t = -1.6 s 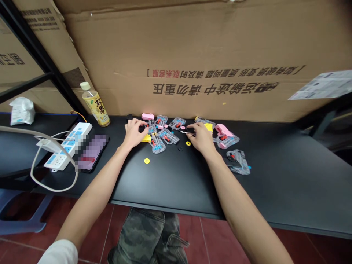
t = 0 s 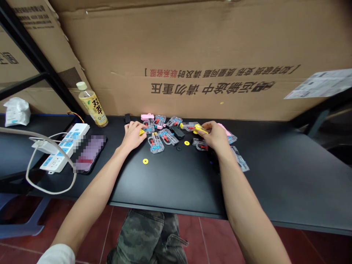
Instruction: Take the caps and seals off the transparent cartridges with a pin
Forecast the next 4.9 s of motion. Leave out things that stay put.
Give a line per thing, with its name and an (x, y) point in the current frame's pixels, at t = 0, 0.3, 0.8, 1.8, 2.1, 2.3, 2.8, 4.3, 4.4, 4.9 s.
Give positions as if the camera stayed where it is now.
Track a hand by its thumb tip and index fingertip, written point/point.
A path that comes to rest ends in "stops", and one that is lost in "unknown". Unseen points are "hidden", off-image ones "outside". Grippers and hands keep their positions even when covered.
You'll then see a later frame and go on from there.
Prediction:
metal pin tool: hidden hidden hidden hidden (195, 121) (185, 123) (177, 124) (165, 138) stops
yellow plastic cap: (200, 130) (190, 123) (165, 132) (172, 132) (183, 126) (175, 129) (155, 130) (156, 134) stops
transparent cartridge: (190, 127) (177, 121) (156, 126) (158, 127) (155, 131) (151, 127) hidden hidden hidden hidden
yellow plastic cap: (142, 132) (142, 131) (135, 135) stops
left hand: (145, 133)/(147, 130) (150, 125)/(151, 122) unknown
right hand: (196, 130)/(201, 127) (188, 126)/(189, 117) (165, 138)/(163, 129) (173, 133)/(174, 133) (182, 123)/(184, 125) (175, 127)/(175, 126) (170, 129)/(169, 128) (166, 141)/(156, 130) (165, 142)/(155, 131) (163, 140)/(155, 130)

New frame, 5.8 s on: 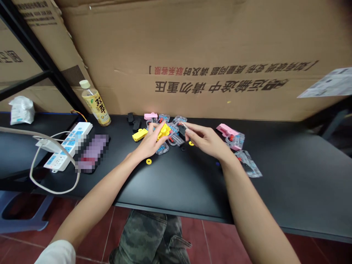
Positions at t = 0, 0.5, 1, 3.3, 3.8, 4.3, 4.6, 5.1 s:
metal pin tool: (185, 126) (177, 134) (176, 137) hidden (215, 117) (195, 120) (183, 121) (185, 121)
yellow plastic cap: (164, 131) (166, 135) (166, 135) (135, 124) (140, 128) stops
pink plastic cap: (227, 131) (227, 131) (227, 131) hidden (192, 121) (165, 132) (166, 135) (168, 135)
transparent cartridge: (235, 141) (235, 141) (235, 141) hidden (207, 127) (181, 136) stops
left hand: (167, 137)/(167, 124) (164, 139)/(169, 131) (162, 140)/(167, 133) (135, 124)/(136, 119) (159, 128)/(158, 117) (168, 133)/(163, 128) (171, 133)/(166, 135) (172, 133)/(164, 136)
right hand: (186, 130)/(178, 124) (182, 138)/(173, 133) (180, 140)/(171, 135) unknown

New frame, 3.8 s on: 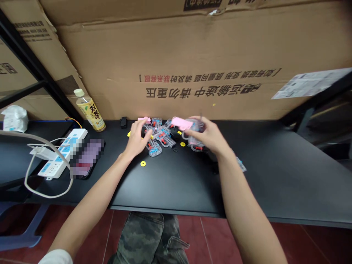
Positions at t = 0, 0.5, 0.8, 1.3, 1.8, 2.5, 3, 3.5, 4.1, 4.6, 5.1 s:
metal pin tool: (201, 120) (183, 122) (173, 124) (174, 124) (212, 120) (164, 138) (164, 136) (164, 138) (163, 138) (161, 140) hidden
pink plastic cap: (181, 123) (156, 134) (157, 137) (157, 137) (149, 131) (150, 136) (151, 137) (150, 137) (150, 136) (152, 139) (154, 141)
transparent cartridge: (194, 128) (170, 138) (168, 136) (168, 136) (201, 128) (192, 131) stops
left hand: (151, 131)/(150, 121) (160, 136)/(155, 131) (162, 135)/(158, 138) (162, 136)/(156, 138) (157, 135)/(154, 129) (155, 137)/(157, 135) (155, 139)/(158, 136) (154, 139)/(157, 137) (151, 137)/(153, 135) (154, 141)/(157, 139) (156, 142)/(158, 140)
right hand: (184, 131)/(187, 120) (164, 138)/(163, 128) (165, 133)/(165, 133) (167, 132)/(166, 132) (200, 122)/(201, 124) (167, 142)/(161, 140) (170, 140)/(162, 137) (169, 142)/(162, 139) (167, 142)/(160, 139) (166, 143)/(159, 139) (169, 146)/(157, 136)

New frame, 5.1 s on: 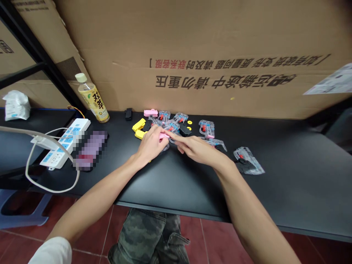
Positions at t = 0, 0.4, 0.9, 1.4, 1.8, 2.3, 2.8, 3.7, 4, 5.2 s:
metal pin tool: hidden hidden hidden hidden hidden (182, 124) (189, 123) (170, 135) (171, 137) hidden
pink plastic cap: (164, 136) (163, 133) (164, 131) (163, 132) (160, 132) (159, 130) (161, 127) (159, 135) (160, 136) (155, 131)
pink ring seal: hidden hidden hidden hidden hidden (180, 120) (185, 122) (193, 125) stops
left hand: (163, 137)/(166, 136) (161, 134)/(163, 124) (162, 132)/(163, 125) (162, 133)/(164, 124) (162, 134)/(164, 126) (164, 133)/(165, 125) (165, 129)/(163, 128) (163, 125)/(164, 127) (163, 126)/(163, 129) (155, 126)/(152, 126)
right hand: (178, 143)/(165, 131) (174, 144)/(163, 130) (171, 146)/(165, 127) (175, 143)/(163, 127) (177, 141)/(162, 130) (187, 132)/(177, 120) (191, 127)/(185, 118) (177, 140)/(167, 135) (176, 141)/(166, 136) (172, 146)/(160, 127)

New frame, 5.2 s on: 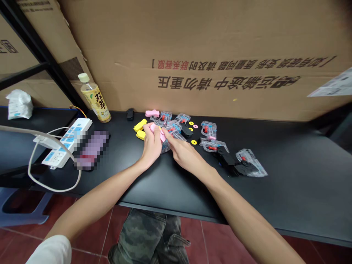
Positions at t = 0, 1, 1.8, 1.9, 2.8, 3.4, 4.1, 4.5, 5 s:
metal pin tool: hidden hidden hidden hidden hidden (232, 119) (243, 122) (226, 118) (204, 113)
pink plastic cap: (157, 131) (162, 131) (165, 132) (165, 132) (167, 134) (138, 117) (145, 121) (147, 121) (144, 122)
black plastic cap: (224, 155) (224, 155) (224, 155) (224, 155) (224, 155) (224, 155) (224, 155) (217, 144) (194, 121)
transparent cartridge: (213, 146) (213, 146) (213, 146) (213, 146) (213, 146) (213, 146) (213, 146) (207, 140) (192, 113)
transparent cartridge: (163, 147) (163, 147) (163, 147) (163, 147) (163, 147) (163, 147) (163, 147) (163, 147) (166, 133)
left hand: (157, 126)/(154, 127) (166, 130)/(160, 128) (166, 132)/(161, 131) (166, 132)/(161, 131) (163, 132)/(161, 130) (138, 120)/(136, 115) (142, 123)/(142, 119) (149, 122)/(149, 118) (183, 155)/(182, 154)
right hand: (174, 147)/(161, 128) (174, 142)/(168, 123) (179, 142)/(169, 125) (179, 142)/(169, 125) (181, 139)/(168, 127) (224, 124)/(223, 121) (222, 130)/(229, 128) (209, 146)/(212, 138) (192, 125)/(191, 119)

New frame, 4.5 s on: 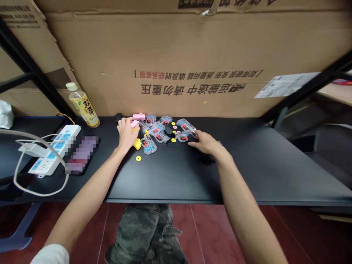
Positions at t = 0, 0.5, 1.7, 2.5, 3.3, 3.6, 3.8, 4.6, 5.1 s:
metal pin tool: (198, 117) (180, 114) (164, 127) (168, 123) (176, 118) (179, 118) (176, 119) (164, 127) (159, 136)
black plastic cap: (194, 139) (171, 121) (155, 129) (158, 130) (165, 125) (168, 124) (164, 127) (148, 129) (146, 137)
transparent cartridge: (185, 136) (168, 114) (148, 126) (151, 127) (145, 120) (145, 126) (146, 121) stops
transparent cartridge: (149, 145) (150, 133) (148, 140) stops
left hand: (136, 125)/(136, 121) (167, 150)/(166, 150) (149, 124)/(149, 125) (151, 124)/(151, 128) (140, 118)/(140, 119) (141, 123)/(138, 117) (143, 122)/(140, 115) (143, 127)/(146, 125) (144, 126)/(143, 133)
right hand: (189, 142)/(191, 135) (171, 124)/(171, 120) (155, 131)/(157, 130) (158, 129)/(161, 130) (167, 123)/(169, 127) (169, 122)/(172, 125) (165, 123)/(168, 126) (165, 129)/(160, 126) (162, 138)/(156, 138)

